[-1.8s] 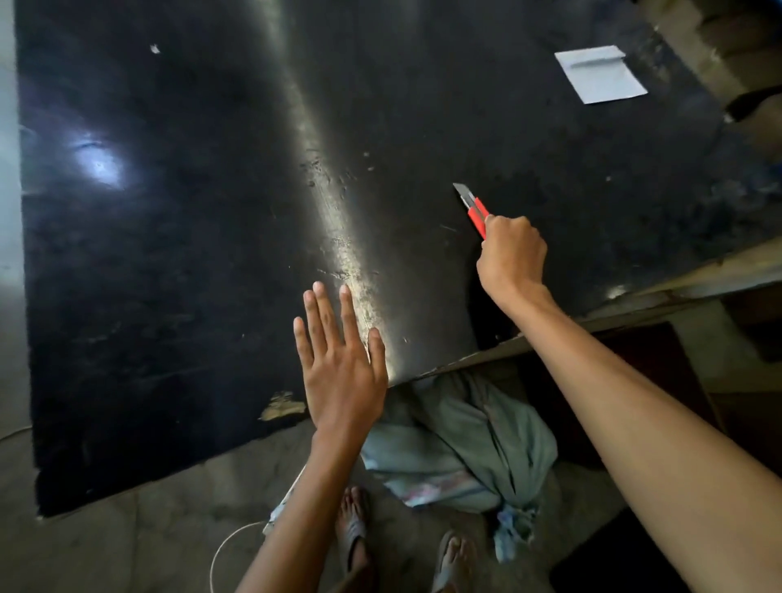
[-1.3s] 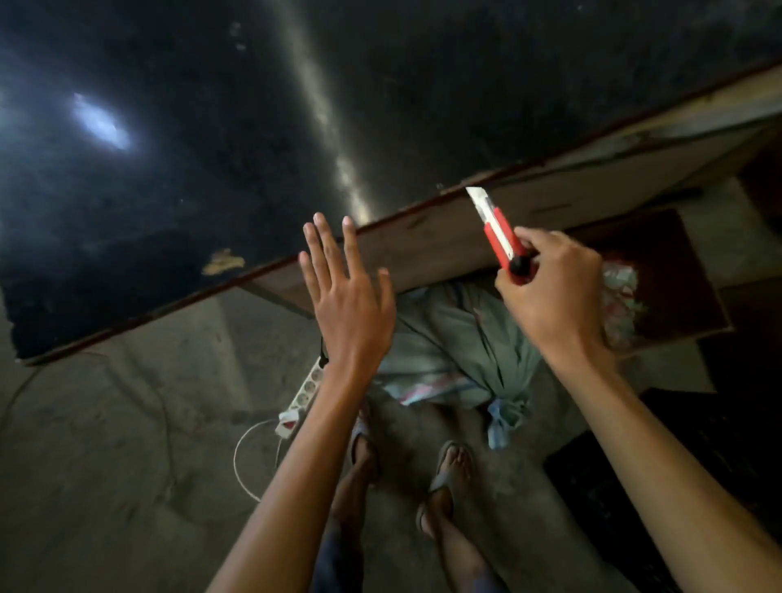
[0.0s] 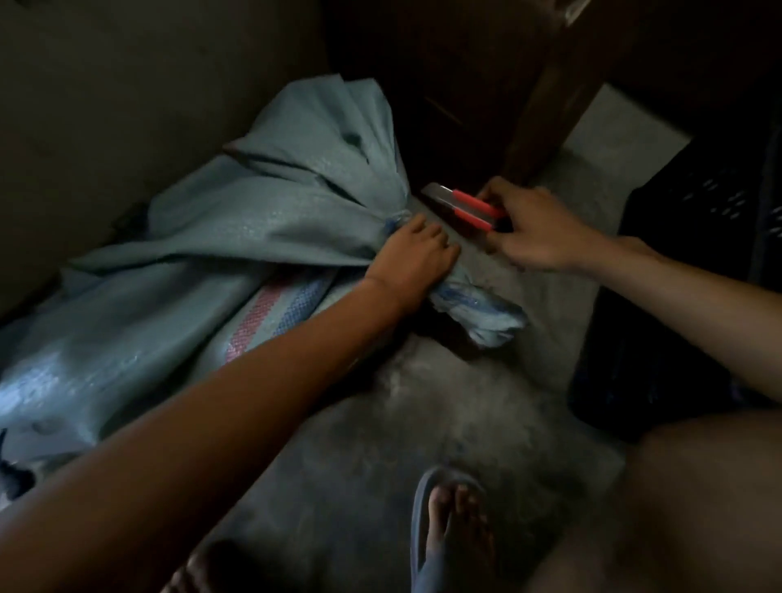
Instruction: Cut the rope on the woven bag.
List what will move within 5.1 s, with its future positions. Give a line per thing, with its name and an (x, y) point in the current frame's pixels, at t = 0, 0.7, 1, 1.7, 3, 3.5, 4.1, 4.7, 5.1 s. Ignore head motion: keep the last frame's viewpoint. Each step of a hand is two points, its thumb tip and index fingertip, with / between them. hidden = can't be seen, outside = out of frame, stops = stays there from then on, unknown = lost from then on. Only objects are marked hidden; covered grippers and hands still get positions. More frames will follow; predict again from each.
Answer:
red utility knife: (470, 209) hidden hidden outside outside outside outside outside outside
green striped woven bag: (244, 269) (195, 269) (154, 280) (143, 326) (149, 303) (150, 302) (156, 305) (156, 295) (150, 298)
left hand: (428, 268)/(429, 268) outside outside outside outside outside outside outside outside
right hand: (480, 235)/(476, 208) outside unknown

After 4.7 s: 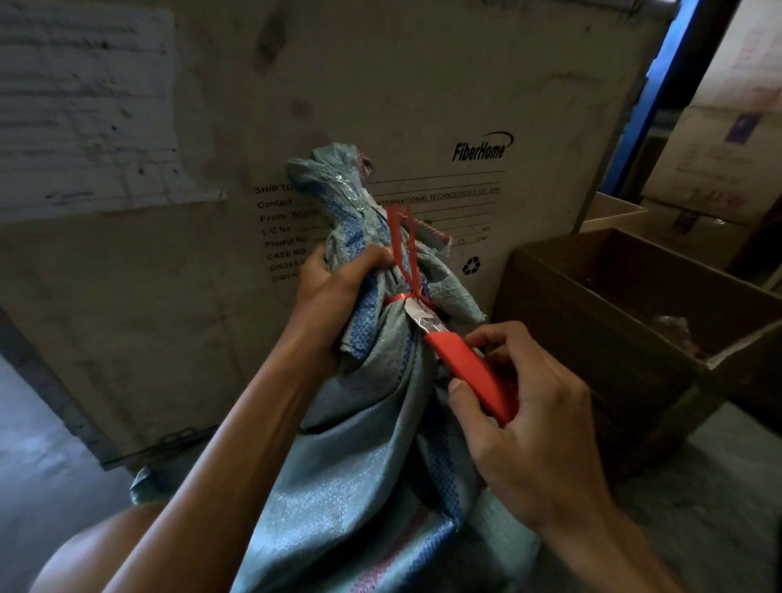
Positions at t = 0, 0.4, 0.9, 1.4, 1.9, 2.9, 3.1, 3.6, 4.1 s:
red utility knife: (466, 364) (465, 365) (466, 361) (473, 364) (472, 367) (477, 369) (478, 369) (479, 360) (479, 351)
green striped woven bag: (373, 459) (370, 460) (372, 459) (379, 462) (378, 461) (385, 466) (385, 467) (389, 470) (402, 459)
red plastic rope: (412, 292) (412, 291) (412, 286) (419, 292) (415, 290) (422, 292) (423, 291) (431, 284) (431, 272)
left hand: (393, 257)/(377, 249) (390, 258)/(382, 251) (393, 253)/(375, 246) (396, 254)/(374, 243) (393, 256)/(382, 255) (401, 258)/(381, 255) (400, 258)/(384, 256) (401, 254)/(436, 273) (405, 230)/(369, 254)
right hand: (439, 381)/(458, 348) (444, 383)/(465, 344) (445, 379)/(462, 337) (448, 379)/(470, 348) (448, 389)/(473, 341) (452, 389)/(476, 344) (455, 389)/(478, 343) (458, 373)/(482, 332) (456, 368)/(483, 334)

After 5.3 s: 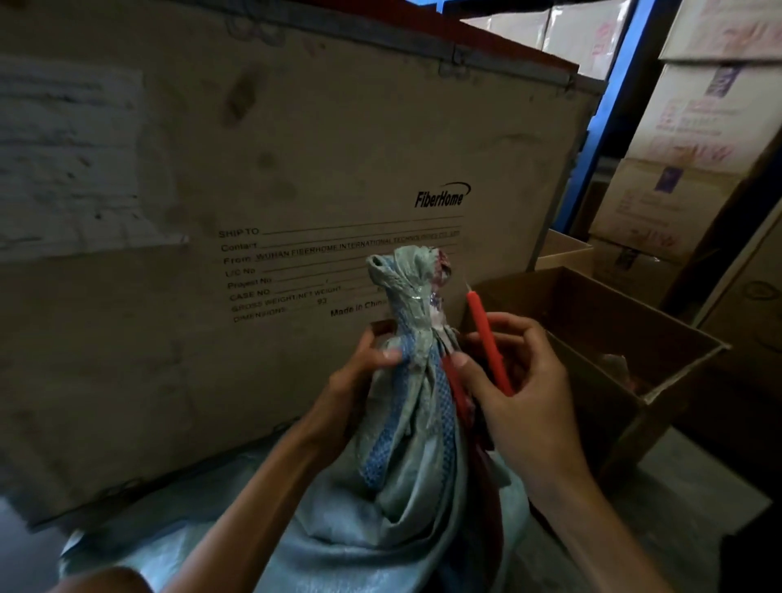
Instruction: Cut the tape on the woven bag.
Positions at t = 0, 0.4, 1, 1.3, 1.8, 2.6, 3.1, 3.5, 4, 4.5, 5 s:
red utility knife: (487, 342) (488, 338) (498, 330) (512, 324) (494, 314) (514, 395) (517, 317) (539, 324) (525, 324) (518, 334) (479, 331)
green striped woven bag: (403, 489) (398, 495) (400, 500) (403, 501) (405, 497) (393, 501) (411, 499) (392, 507) (385, 504) (386, 488) (389, 488)
red plastic rope: (455, 385) (414, 429) (416, 439) (405, 444) (427, 432) (322, 458) (371, 500) (280, 510) (304, 459) stops
left hand: (410, 361)/(415, 337) (405, 370)/(398, 325) (429, 383)/(404, 341) (413, 377)/(405, 395) (454, 386)/(422, 339) (404, 347)/(401, 359) (473, 390)/(406, 343) (417, 412)/(416, 368) (421, 370)/(421, 373) (384, 344)/(371, 326) (392, 315)/(411, 334)
right hand: (454, 352)/(475, 319) (436, 386)/(476, 320) (463, 387)/(496, 323) (494, 377)/(518, 307) (452, 374)/(489, 318) (478, 365)/(493, 331) (471, 371)/(517, 313) (510, 370)/(525, 308) (493, 372)/(518, 308) (476, 349)/(506, 305) (471, 347)/(464, 300)

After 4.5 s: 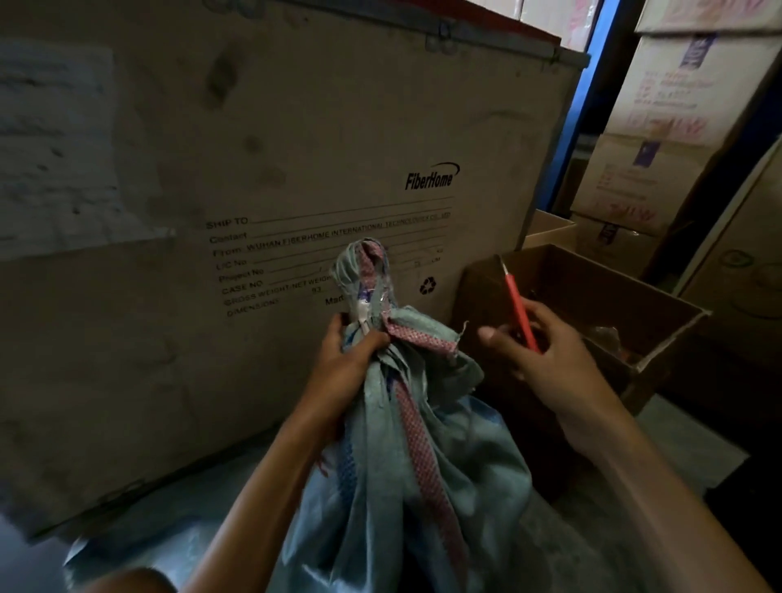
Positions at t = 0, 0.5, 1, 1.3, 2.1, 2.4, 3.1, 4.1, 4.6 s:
red utility knife: (520, 312) (486, 311) (493, 311) (494, 310) (448, 343) (541, 302) (551, 293) (544, 503) outside
green striped woven bag: (397, 471) (401, 471) (419, 463) (421, 468) (406, 466) (410, 460) (428, 448) (382, 531) (385, 547)
left hand: (385, 330)/(370, 312) (395, 300)/(411, 318) (420, 295)/(402, 286) (422, 295)/(407, 284) (385, 297)/(393, 300) (382, 289)/(404, 312) (410, 323)/(435, 337) (383, 376)/(347, 350) (406, 400)/(364, 385)
right hand: (480, 329)/(505, 284) (477, 327)/(468, 280) (485, 327)/(472, 283) (484, 327)/(474, 282) (448, 359)/(433, 311) (503, 310)/(502, 313) (513, 332)/(515, 299) (542, 518)/(556, 515) outside

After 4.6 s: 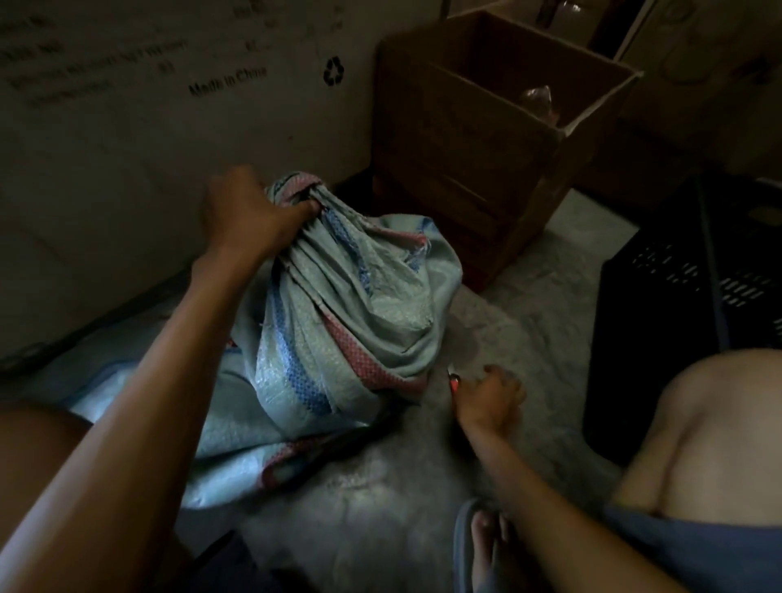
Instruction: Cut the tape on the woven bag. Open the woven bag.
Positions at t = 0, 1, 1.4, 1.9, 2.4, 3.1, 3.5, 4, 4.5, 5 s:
green striped woven bag: (324, 342) (335, 230) (287, 156) (289, 185) (315, 206) (326, 216) (339, 215) (338, 198) (350, 230) (325, 238)
left hand: (318, 199)/(268, 193) (223, 4)/(286, 17) outside (174, 47)/(196, 25) (165, 35)/(207, 15) (141, 48)/(181, 47) outside (167, 16)/outside (310, 93)/(347, 122) (161, 91)/(146, 66)
right hand: (465, 374)/(482, 373) outside outside outside/(352, 8) (455, 12)/(447, 9) (457, 9)/outside (346, 64)/(332, 36) (449, 22)/(410, 20) (430, 77)/(395, 30) (513, 49)/outside

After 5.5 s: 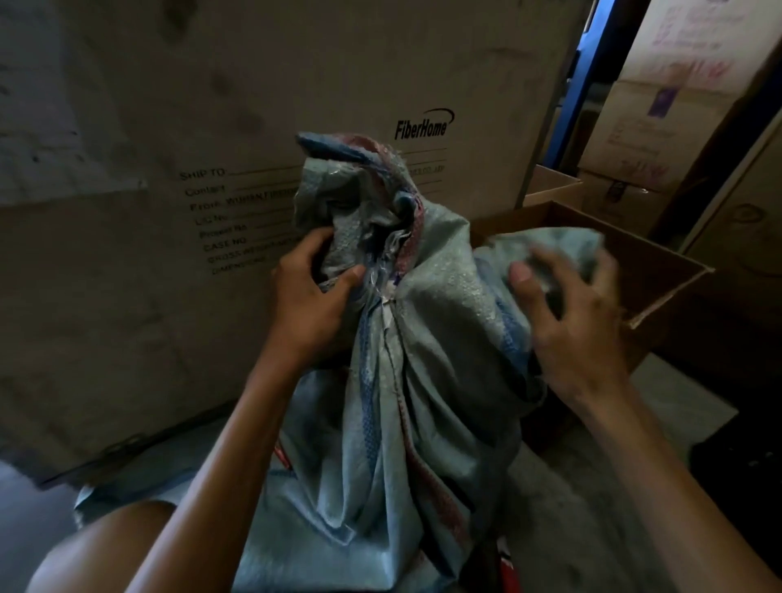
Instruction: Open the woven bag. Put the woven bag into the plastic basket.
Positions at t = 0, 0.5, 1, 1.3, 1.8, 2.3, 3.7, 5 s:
green striped woven bag: (397, 403) (389, 421) (393, 421) (392, 389) (404, 162) hidden outside outside
left hand: (364, 265)/(353, 226) (288, 283)/(280, 249) (439, 374)/(414, 366) (391, 326)/(372, 299) (397, 112)/(372, 154) unknown
right hand: (512, 269)/(525, 248) (532, 323)/(518, 318) (475, 327)/(471, 298) (480, 316)/(462, 336) (564, 226)/(546, 209) unknown

